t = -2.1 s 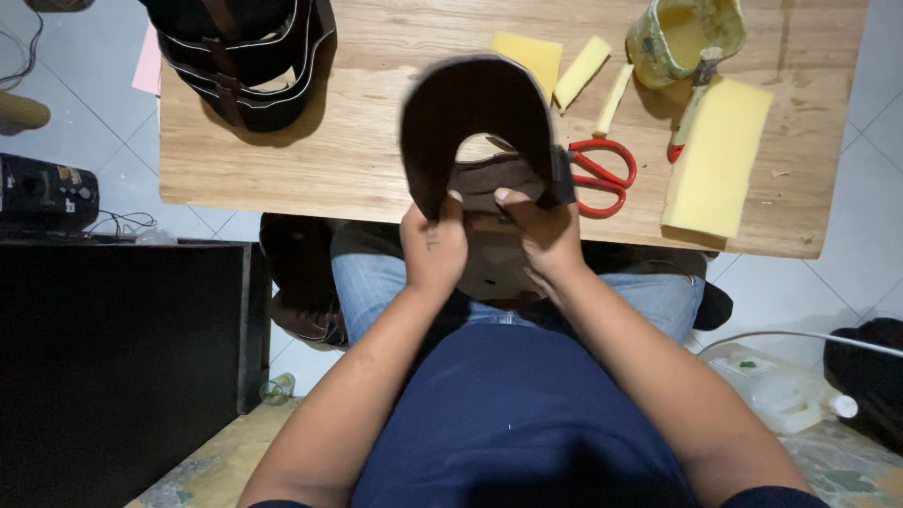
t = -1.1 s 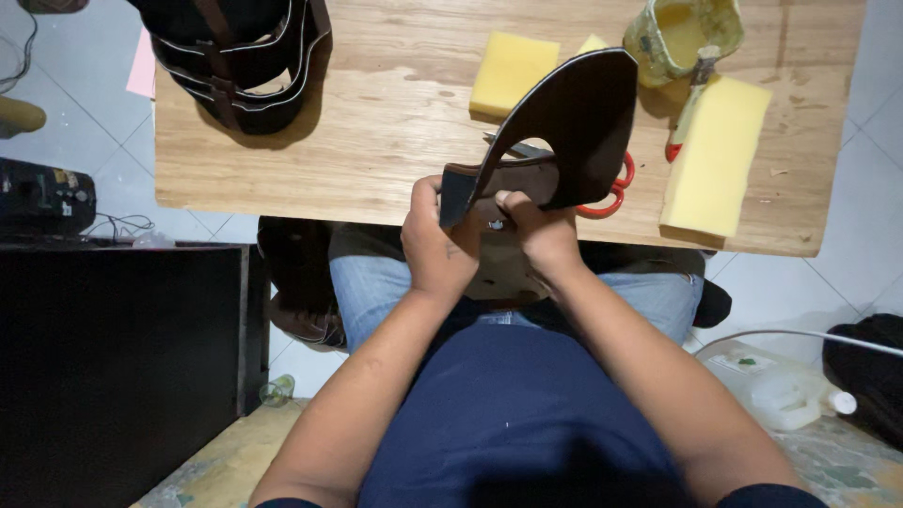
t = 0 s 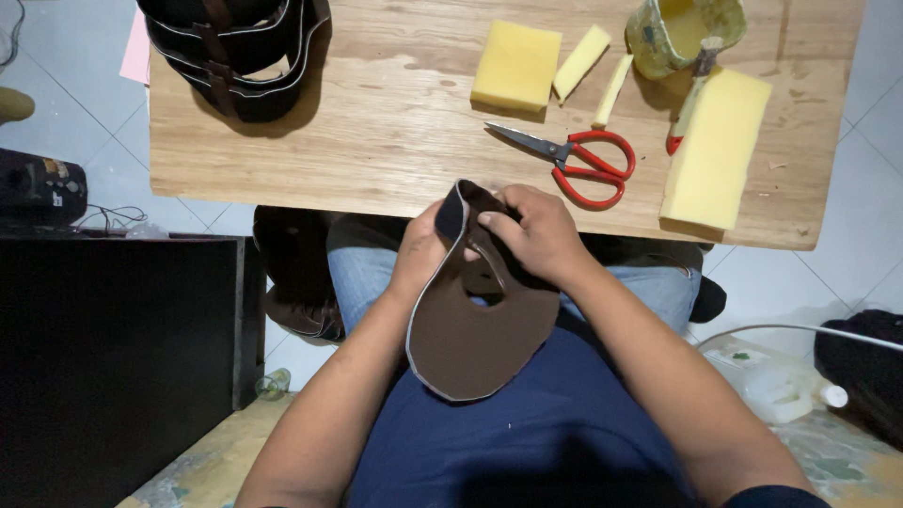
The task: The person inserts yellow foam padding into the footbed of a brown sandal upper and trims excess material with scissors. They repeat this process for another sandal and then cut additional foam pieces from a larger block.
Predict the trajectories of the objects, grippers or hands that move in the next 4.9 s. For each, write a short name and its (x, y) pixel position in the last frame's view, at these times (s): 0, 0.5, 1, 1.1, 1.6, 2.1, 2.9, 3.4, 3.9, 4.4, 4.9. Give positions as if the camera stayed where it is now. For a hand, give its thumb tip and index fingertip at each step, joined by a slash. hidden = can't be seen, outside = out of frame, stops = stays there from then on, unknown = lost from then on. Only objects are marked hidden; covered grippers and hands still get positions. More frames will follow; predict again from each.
black and brown shoe upper: (477, 299) (464, 286) (474, 301) (477, 294) (477, 291) (457, 270) (453, 285) (437, 243) (476, 254) (412, 246) (461, 232)
left hand: (461, 207)/(475, 205) (467, 191)/(471, 182) (480, 214)/(478, 188) (478, 213)/(473, 183) (476, 209)/(464, 185) (451, 184)/(441, 189) (468, 195)/(459, 185) (476, 206)/(473, 200) (490, 217)/(483, 193) (466, 196)/(488, 193) (478, 203)/(494, 193)
right hand: (487, 219)/(501, 216) (489, 205)/(492, 198) (498, 202)/(507, 195) (496, 204)/(499, 194) (498, 206)/(511, 199) (490, 232)/(498, 226) (493, 236)/(499, 225) (504, 220)/(506, 225) (496, 221)/(507, 209) (497, 212)/(498, 212) (503, 200)/(504, 202)

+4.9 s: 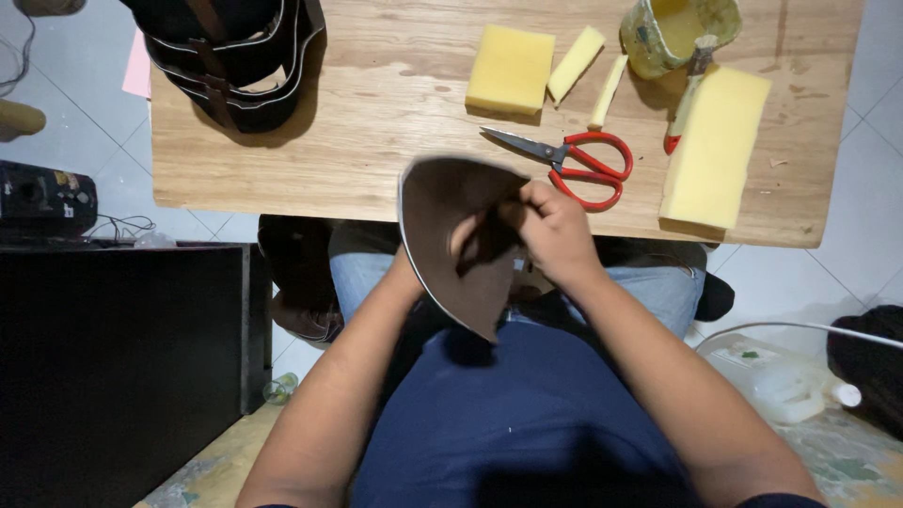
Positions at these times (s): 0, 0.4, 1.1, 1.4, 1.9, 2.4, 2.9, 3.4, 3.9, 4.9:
black and brown shoe upper: (459, 237) (596, 115) (531, 153) (535, 130) (513, 112) (518, 221) (368, 286) (361, 270) (370, 271) (502, 249)
red-handled scissors: (562, 155) (562, 155) (562, 155) (562, 155) (562, 155) (562, 155) (560, 156) (563, 162) (563, 275) (590, 297)
left hand: (475, 208)/(492, 197) (498, 224)/(477, 165) (455, 186)/(458, 195) (473, 195)/(475, 187) (466, 204)/(466, 200) (478, 234)/(490, 200) (458, 208)/(458, 186) (448, 207)/(439, 186) (426, 204)/(436, 200) (452, 199)/(453, 207)
right hand: (501, 204)/(501, 207) (530, 181)/(529, 173) (534, 183)/(537, 173) (504, 200)/(509, 189) (497, 190)/(506, 163) (522, 203)/(518, 183) (575, 176)/(581, 151) (577, 194)/(591, 184) (577, 307)/(566, 290) (581, 321)/(561, 296)

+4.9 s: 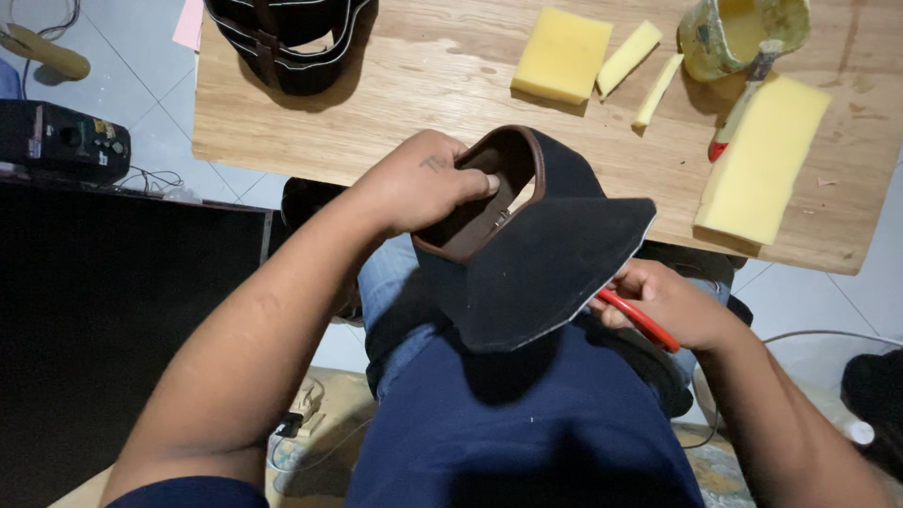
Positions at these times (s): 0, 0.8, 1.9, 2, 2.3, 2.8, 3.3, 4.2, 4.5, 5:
black and brown shoe upper: (533, 240) (517, 226) (497, 220) (497, 221) (474, 197) (492, 308) (523, 292) (542, 279) (547, 281) (425, 256)
red-handled scissors: (614, 299) (597, 287) (585, 284) (583, 285) (587, 274) (563, 189) (554, 200) (554, 185) (556, 176) (583, 178)
left hand: (490, 184)/(488, 192) (501, 177)/(494, 185) (487, 186)/(490, 193) (485, 188)/(487, 196) (471, 170)/(472, 177) (500, 209)/(494, 211) (509, 225)/(504, 213) (507, 221)/(501, 211) (510, 227)/(507, 211) (512, 217)/(503, 212)
right hand: (602, 323)/(583, 296) (582, 307)/(577, 299) (576, 305)/(573, 307) (575, 304)/(578, 311) (579, 304)/(587, 288) (528, 229)/(555, 195) (531, 222)/(563, 204) (536, 218)/(558, 200) (538, 214)/(553, 203) (539, 231)/(558, 205)

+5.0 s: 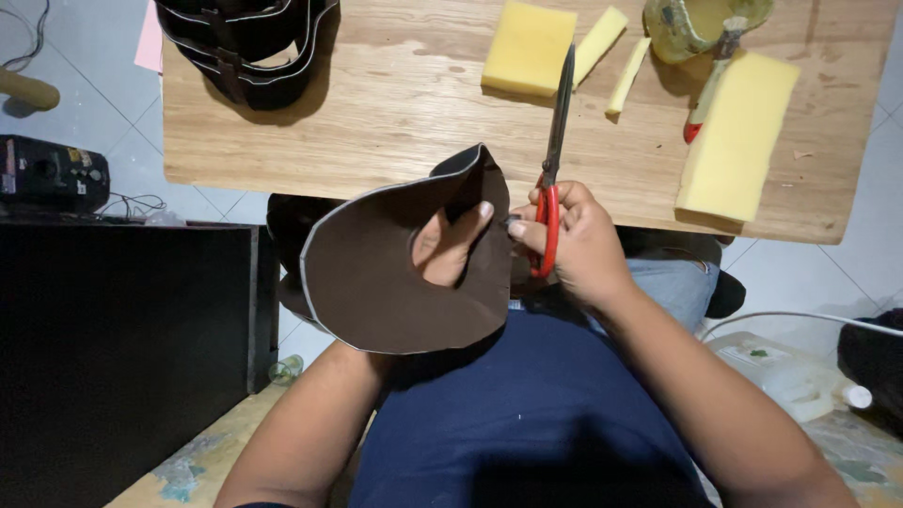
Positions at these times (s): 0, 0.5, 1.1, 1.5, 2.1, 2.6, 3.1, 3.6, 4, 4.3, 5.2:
black and brown shoe upper: (406, 261) (408, 279) (416, 274) (425, 274) (472, 207) (504, 208) (511, 215) (528, 216) (540, 217) (541, 228) (535, 237)
red-handled scissors: (550, 172) (551, 175) (560, 182) (570, 178) (547, 247) (565, 282) (483, 202) (500, 218) (513, 230) (515, 239) (510, 243)
left hand: (488, 216)/(479, 211) (516, 252)/(485, 240) (493, 232)/(493, 236) (488, 231)/(484, 233) (438, 179)/(441, 163) (453, 179)/(444, 173) (458, 203)/(460, 164) (439, 203)/(470, 134) (457, 215)/(481, 137) (456, 220)/(485, 143) (452, 229)/(488, 153)
right hand: (519, 226)/(536, 199) (523, 223)/(534, 203) (526, 222)/(540, 207) (532, 219)/(549, 200) (540, 268)/(549, 268) (523, 255)/(524, 279) (526, 241)/(522, 257) (548, 254)/(535, 262) (561, 289)/(553, 282) (581, 304)/(568, 253) (570, 298)/(553, 269)

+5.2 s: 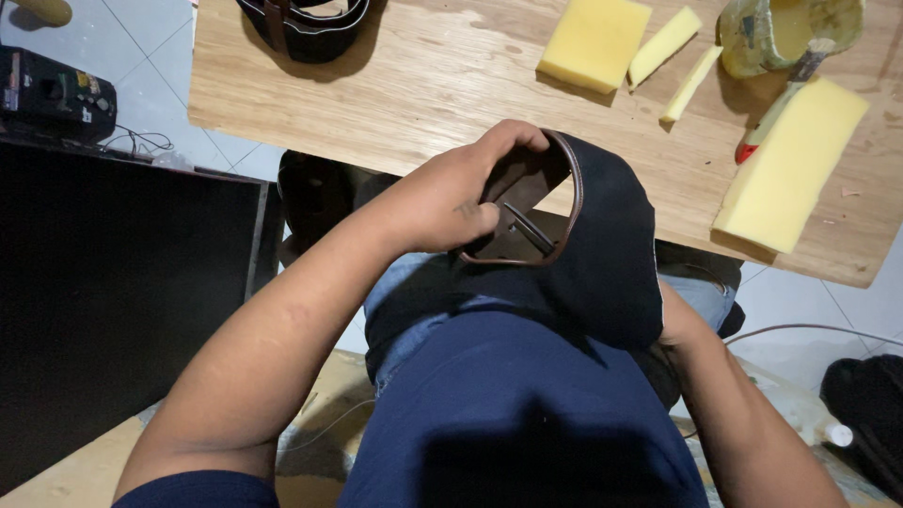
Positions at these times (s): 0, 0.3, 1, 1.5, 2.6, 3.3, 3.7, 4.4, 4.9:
black and brown shoe upper: (576, 233) (575, 236) (428, 236) (448, 270) (461, 278) (456, 286) (462, 286) (470, 286) (501, 274)
red-handled scissors: (535, 234) (536, 236) (626, 173) (630, 142) stops
left hand: (489, 212)/(541, 138) (490, 217)/(543, 138) (490, 177)/(468, 131) (514, 228)/(505, 171) (521, 241)/(526, 203) (522, 233)/(527, 236) (526, 241)/(531, 239) (530, 224)/(523, 214) (510, 191)/(516, 196)
right hand: (587, 299)/(573, 267) (590, 299)/(578, 268) (623, 205)/(654, 180) (631, 165)/(655, 137) (562, 219)/(553, 212) (543, 231)/(545, 219) (550, 221)/(556, 216) (560, 213)/(563, 197) (544, 204)/(554, 197)

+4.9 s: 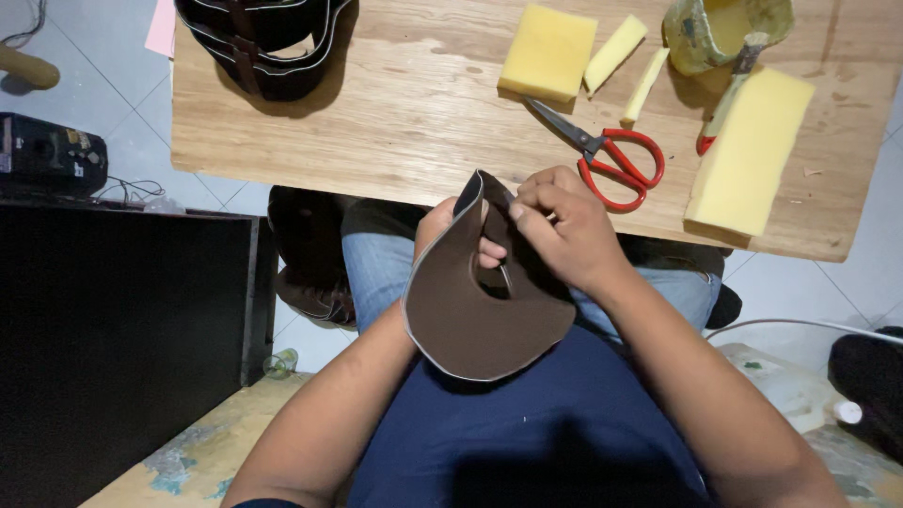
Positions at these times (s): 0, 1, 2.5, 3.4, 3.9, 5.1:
black and brown shoe upper: (483, 285) (503, 312) (484, 301) (503, 311) (507, 267) (557, 157)
left hand: (483, 205)/(490, 209) (494, 232)/(487, 216) (477, 213)/(486, 217) (508, 239)/(497, 228) (505, 226)/(507, 209) (496, 191)/(492, 175)
right hand: (515, 214)/(524, 206) (511, 240)/(533, 235) (521, 257)/(540, 237) (518, 256)/(528, 245) (527, 240)/(537, 221) (553, 177)/(541, 167)

